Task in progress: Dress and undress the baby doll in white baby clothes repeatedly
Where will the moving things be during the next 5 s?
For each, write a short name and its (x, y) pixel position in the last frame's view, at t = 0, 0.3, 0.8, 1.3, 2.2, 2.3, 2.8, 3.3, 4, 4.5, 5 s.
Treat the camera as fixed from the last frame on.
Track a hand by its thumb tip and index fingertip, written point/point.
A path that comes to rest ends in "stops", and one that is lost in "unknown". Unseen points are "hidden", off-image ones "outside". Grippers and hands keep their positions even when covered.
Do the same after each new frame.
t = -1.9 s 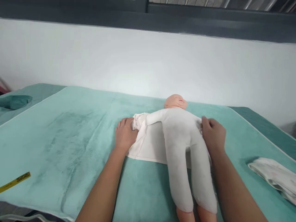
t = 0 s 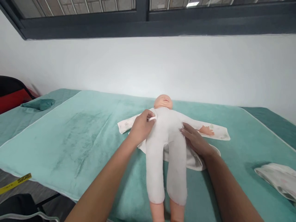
baby doll: (166, 141) (169, 143) (168, 146) (169, 146) (166, 144) (166, 144) (159, 143) (152, 145) (155, 147) stops
white printed baby shirt: (155, 129) (158, 130) (159, 133) (158, 134) (181, 147) (179, 147) (177, 143) (183, 140) (166, 131) (162, 133) (163, 130)
left hand: (154, 120)/(156, 119) (164, 157)/(171, 153) (145, 158)/(147, 159) (131, 136)/(132, 131) (190, 120)/(192, 114) (194, 125)/(196, 117) (179, 115)/(185, 115) (175, 119)/(178, 116) (159, 106)/(160, 105) (138, 129)/(141, 124) (118, 123)/(120, 114)
right hand: (180, 129)/(177, 124) (181, 130)/(177, 124) (181, 129)/(177, 123) (181, 129)/(177, 123) (180, 133)/(174, 123) (181, 135)/(174, 125) (197, 130)/(196, 131) (222, 118)/(210, 121) (207, 156)/(182, 142) (197, 129)/(195, 134) (189, 139)/(190, 133)

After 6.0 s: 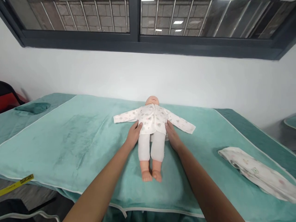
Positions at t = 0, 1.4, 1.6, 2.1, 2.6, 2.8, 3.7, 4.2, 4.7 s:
white printed baby shirt: (153, 119) (156, 123) (200, 144) stops
white printed baby pants: (257, 171) (257, 171) (257, 171) (211, 161) (145, 143) (139, 142) (187, 186) hidden hidden
left hand: (143, 124)/(143, 121) (135, 145)/(136, 149) (136, 147)/(137, 150) (147, 153)/(147, 143) (133, 140)/(135, 137) (121, 124)/(123, 128) (183, 133)/(162, 132) (138, 120)/(127, 115) unknown
right hand: (166, 124)/(163, 120) (174, 145)/(172, 143) (196, 155)/(195, 148) (216, 150)/(210, 151) (164, 135)/(160, 134) (173, 142)/(168, 138) (170, 93)/(188, 102) unknown

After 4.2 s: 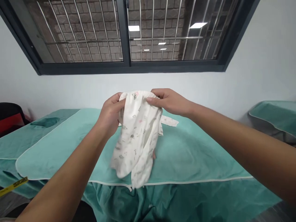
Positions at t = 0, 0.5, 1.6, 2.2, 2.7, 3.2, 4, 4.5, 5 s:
white printed baby pants: (137, 136) (139, 127) (144, 127) (147, 129) (149, 131) (145, 152) (149, 152) (148, 146) (150, 144)
left hand: (132, 101)/(129, 102) (144, 107)/(143, 109) (142, 104)/(147, 107) (143, 113)/(148, 115) (147, 125)/(148, 123) (151, 145)/(153, 144) (156, 143)/(159, 140) (153, 130)/(153, 129) (149, 125)/(149, 124)
right hand: (146, 102)/(151, 106) (142, 105)/(147, 104) (144, 123)/(141, 121) (148, 127)/(145, 127) (152, 117)/(146, 121) (154, 148)/(150, 149) (160, 142)/(158, 142) (158, 133)/(159, 136) (158, 130)/(159, 133)

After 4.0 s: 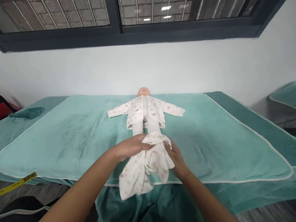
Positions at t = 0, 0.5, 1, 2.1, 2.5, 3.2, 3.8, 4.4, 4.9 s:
white printed baby pants: (146, 163) (144, 151) (146, 145) (144, 143) (143, 143) (145, 139) (142, 136) (143, 135) (144, 138)
left hand: (156, 147)/(160, 140) (152, 127)/(153, 123) (148, 117)/(148, 117) (145, 119)/(143, 121) (139, 122)/(138, 125) (143, 129)/(143, 125) (140, 121)/(140, 118) (139, 120)/(141, 118) (141, 128)/(141, 124)
right hand: (162, 142)/(158, 141) (159, 128)/(161, 131) (159, 124)/(160, 127) (150, 123)/(147, 117) (146, 120)/(146, 119) (142, 120)/(139, 119) (140, 127)/(136, 124) (141, 132)/(135, 126) (139, 128)/(135, 124)

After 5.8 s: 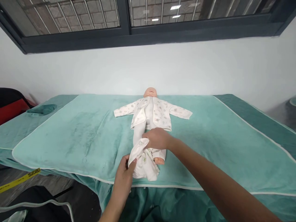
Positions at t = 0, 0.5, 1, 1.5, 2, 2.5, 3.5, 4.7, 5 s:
white printed baby shirt: (152, 113) (152, 113) (152, 113) (152, 113) (149, 107) (150, 111) (150, 110) stops
white printed baby pants: (145, 159) (144, 154) (145, 143) (146, 141) (147, 140) (147, 140) (147, 140) (147, 144) (149, 142)
left hand: (137, 159)/(135, 157) (134, 152)/(133, 147) (133, 130)/(133, 125) (130, 125)/(130, 117) (145, 116)/(142, 112) (117, 117)/(118, 114) (131, 110)/(130, 106) (134, 133)/(132, 133) (136, 124)/(134, 126)
right hand: (143, 148)/(149, 146) (143, 145)/(145, 142) (144, 130)/(146, 131) (145, 126)/(147, 125) (153, 117)/(155, 117) (188, 120)/(188, 121) (176, 111)/(178, 107) (160, 139)/(162, 137) (162, 137)/(164, 136)

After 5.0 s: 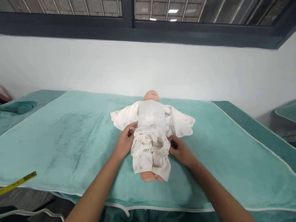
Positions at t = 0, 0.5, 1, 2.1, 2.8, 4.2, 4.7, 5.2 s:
white printed baby pants: (151, 153) (152, 147) (154, 151) (153, 145) (154, 146) (153, 146) (153, 145) (155, 144)
left hand: (138, 133)/(135, 135) (137, 130)/(133, 131) (140, 144)/(141, 138) (139, 117)/(140, 117) (146, 120)/(147, 119) (143, 120)/(142, 116) (144, 120)/(143, 113) (145, 121)/(144, 113)
right hand: (167, 147)/(169, 147) (169, 127)/(170, 127) (168, 129)/(168, 126) (165, 116)/(164, 117) (161, 121)/(157, 118) (162, 119)/(161, 117) stops

